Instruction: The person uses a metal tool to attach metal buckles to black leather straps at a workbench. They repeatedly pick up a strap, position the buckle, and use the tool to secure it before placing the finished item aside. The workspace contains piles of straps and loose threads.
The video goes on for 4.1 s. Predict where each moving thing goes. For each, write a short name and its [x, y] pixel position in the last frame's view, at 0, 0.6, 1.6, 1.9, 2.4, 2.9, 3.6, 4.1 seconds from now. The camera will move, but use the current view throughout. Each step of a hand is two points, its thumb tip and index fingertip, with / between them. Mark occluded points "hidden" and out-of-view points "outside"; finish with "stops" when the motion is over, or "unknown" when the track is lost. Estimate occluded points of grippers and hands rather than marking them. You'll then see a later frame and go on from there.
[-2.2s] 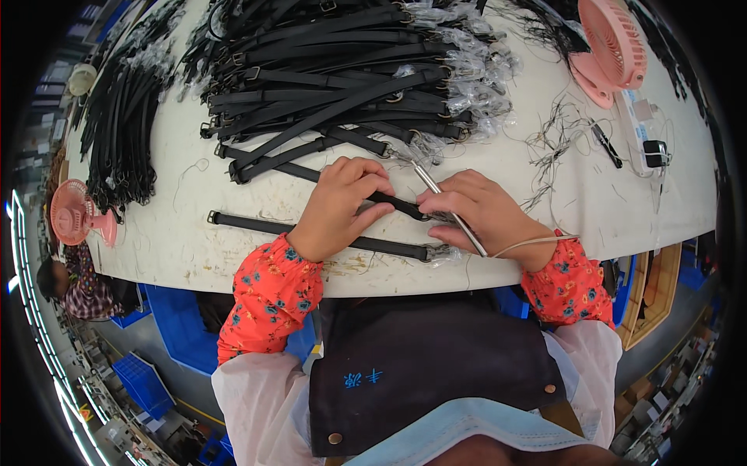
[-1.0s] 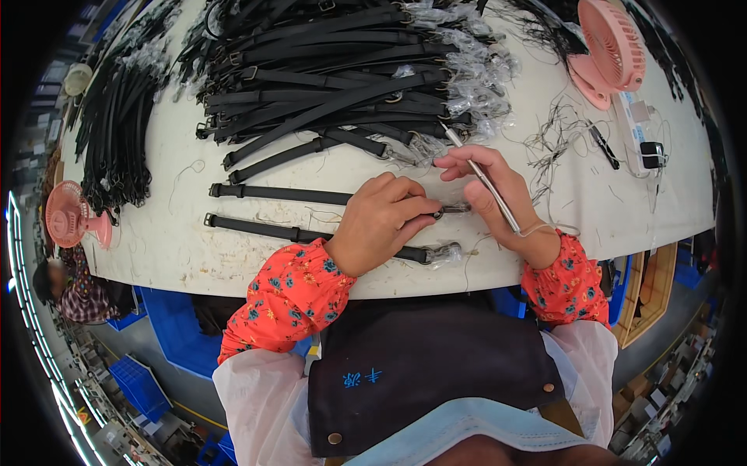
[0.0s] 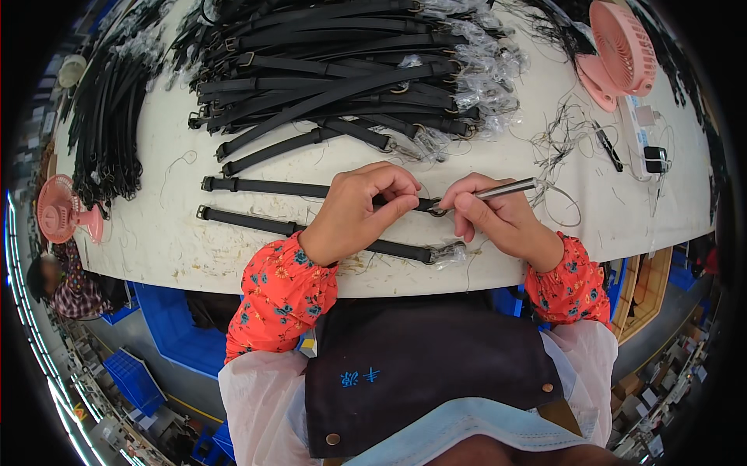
corded metal pen tool: [490, 192] [496, 190] [493, 189] [493, 189] [509, 178] [514, 166] [495, 181] [492, 181]
left hand: [411, 201]/[409, 195] [405, 194]/[409, 178] [416, 200]/[416, 196] [414, 196]/[413, 191] [403, 207]/[404, 201] [417, 206]/[422, 197] [407, 214]/[409, 207] [409, 220]/[410, 212]
right hand: [459, 197]/[444, 209] [464, 193]/[448, 204] [462, 193]/[447, 202] [462, 193]/[447, 202] [483, 175]/[460, 182] [497, 160]/[469, 175] [464, 181]/[447, 195] [463, 181]/[446, 195]

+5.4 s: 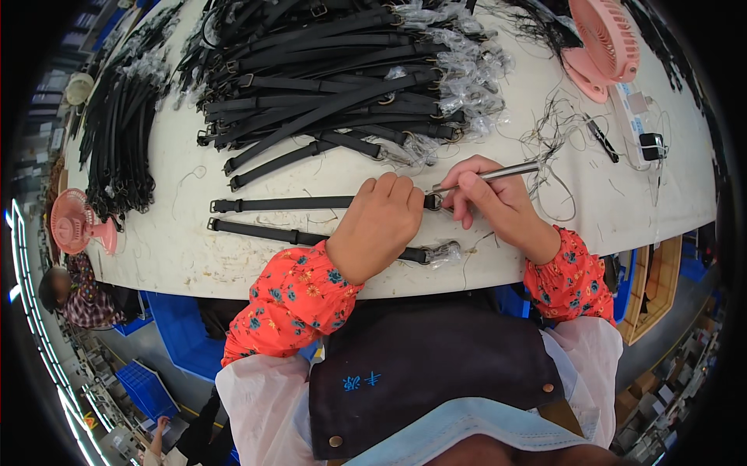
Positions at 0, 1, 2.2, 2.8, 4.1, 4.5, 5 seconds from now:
corded metal pen tool: [490, 176] [488, 176] [484, 175] [481, 178] [479, 183] [446, 208] [449, 206]
left hand: [404, 211]/[405, 206] [407, 208]/[405, 200] [409, 210]/[409, 201] [411, 212]/[410, 205] [395, 210]/[398, 198] [391, 221]/[399, 197] [391, 211]/[397, 201]
right hand: [463, 174]/[444, 187] [465, 174]/[446, 187] [458, 174]/[444, 193] [455, 178]/[444, 200] [453, 186]/[440, 202] [432, 222]/[426, 204] [434, 221]/[424, 203]

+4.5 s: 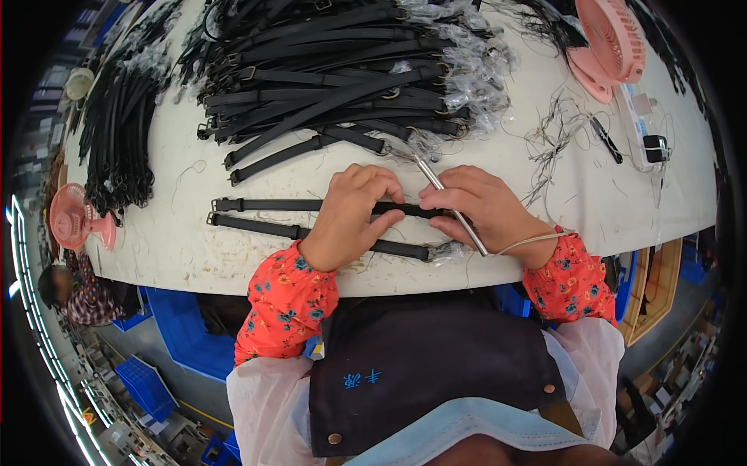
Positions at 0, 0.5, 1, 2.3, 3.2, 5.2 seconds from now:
corded metal pen tool: [451, 205] [453, 203] [451, 202] [472, 183] [500, 165] [504, 163]
left hand: [394, 217]/[402, 193] [394, 207]/[400, 197] [401, 201]/[402, 198] [399, 189]/[397, 185] [406, 205]/[412, 198] [389, 208]/[396, 203]
right hand: [436, 219]/[430, 201] [437, 218]/[428, 200] [438, 207]/[431, 197] [450, 187]/[433, 197] [479, 162]/[453, 166] [485, 158]/[456, 163]

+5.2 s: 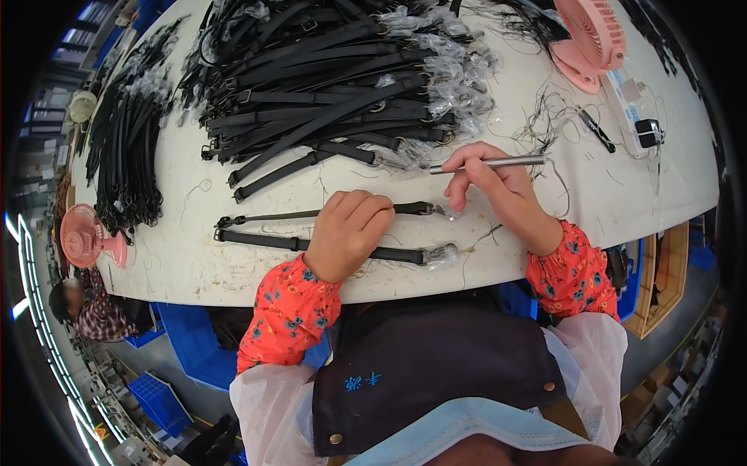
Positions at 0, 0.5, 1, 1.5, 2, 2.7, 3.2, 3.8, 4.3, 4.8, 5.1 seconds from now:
corded metal pen tool: [490, 163] [495, 159] [506, 159] [485, 172] [451, 182] [498, 144] [476, 167] [474, 168] [477, 168] [476, 166] [487, 177]
black leather strap: [315, 213] [305, 232] stops
black leather strap: [336, 148] [319, 146] [266, 125] [317, 205] [314, 202] [327, 199] stops
left hand: [386, 217]/[391, 211] [349, 170]/[355, 151] [298, 126]/[281, 112] [411, 210]/[413, 190] [386, 210]/[395, 193] [417, 203]/[418, 191] [408, 209]/[408, 202] [407, 213]/[408, 206] [399, 216]/[405, 200] [402, 212]/[407, 202] [402, 212]/[404, 196]
right hand: [470, 161]/[445, 167] [477, 157]/[450, 159] [486, 153]/[462, 138] [452, 190]/[453, 166] [441, 188]/[432, 177] [488, 138]/[454, 154] [453, 168]/[456, 211] [449, 170]/[455, 215] [452, 168]/[445, 199] [451, 167]/[449, 204] [450, 184]/[441, 188]

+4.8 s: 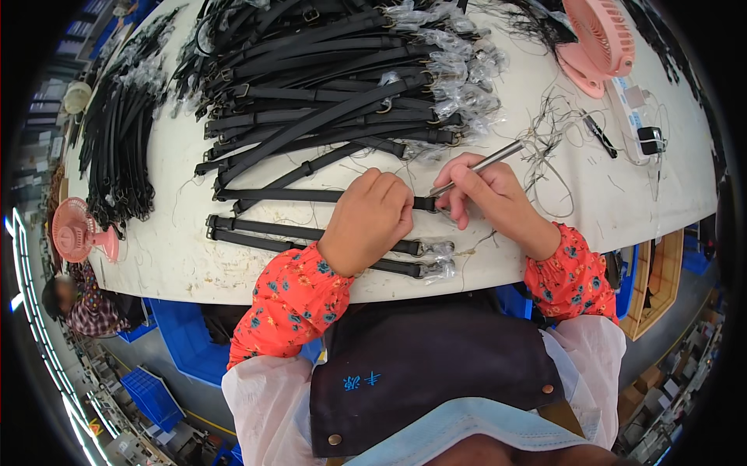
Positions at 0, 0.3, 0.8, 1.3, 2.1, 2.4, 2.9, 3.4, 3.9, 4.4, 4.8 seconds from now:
corded metal pen tool: [480, 167] [490, 179] [456, 197] [461, 198] [458, 191] [484, 173] [478, 176] [477, 177] [477, 177] [473, 187] [470, 195]
right hand: [454, 166]/[450, 205] [453, 185]/[443, 187] [435, 211]/[428, 192] [439, 210]/[433, 194] [439, 196]/[432, 176] [460, 176]/[442, 191] [449, 180]/[446, 211] [448, 180]/[452, 220] [448, 180]/[443, 209] [443, 192]/[428, 203] [440, 200]/[424, 207]

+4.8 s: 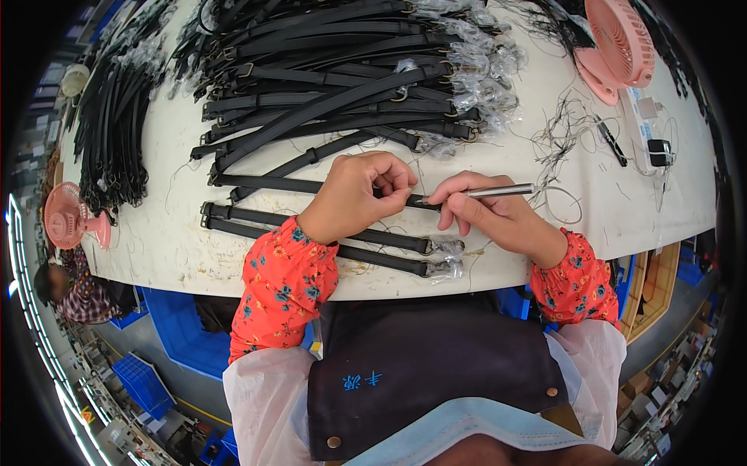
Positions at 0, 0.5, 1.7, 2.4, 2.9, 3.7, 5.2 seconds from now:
corded metal pen tool: [483, 193] [491, 185] [468, 205] [456, 201] [459, 198] [500, 184] [466, 180]
black leather strap: [317, 186] [317, 187] [313, 187] [343, 187] [333, 183] [320, 186] [325, 199]
left hand: [405, 191]/[405, 185] [396, 213]/[408, 195] [392, 206]/[398, 186] [323, 146]/[326, 144] [161, 121]/[146, 104] [404, 202]/[410, 191] [384, 168]/[399, 144]
right hand: [453, 197]/[434, 203] [460, 188]/[442, 201] [443, 212]/[434, 194] [442, 211]/[433, 190] [439, 211]/[434, 187] [470, 187]/[450, 179] [448, 188]/[440, 172]

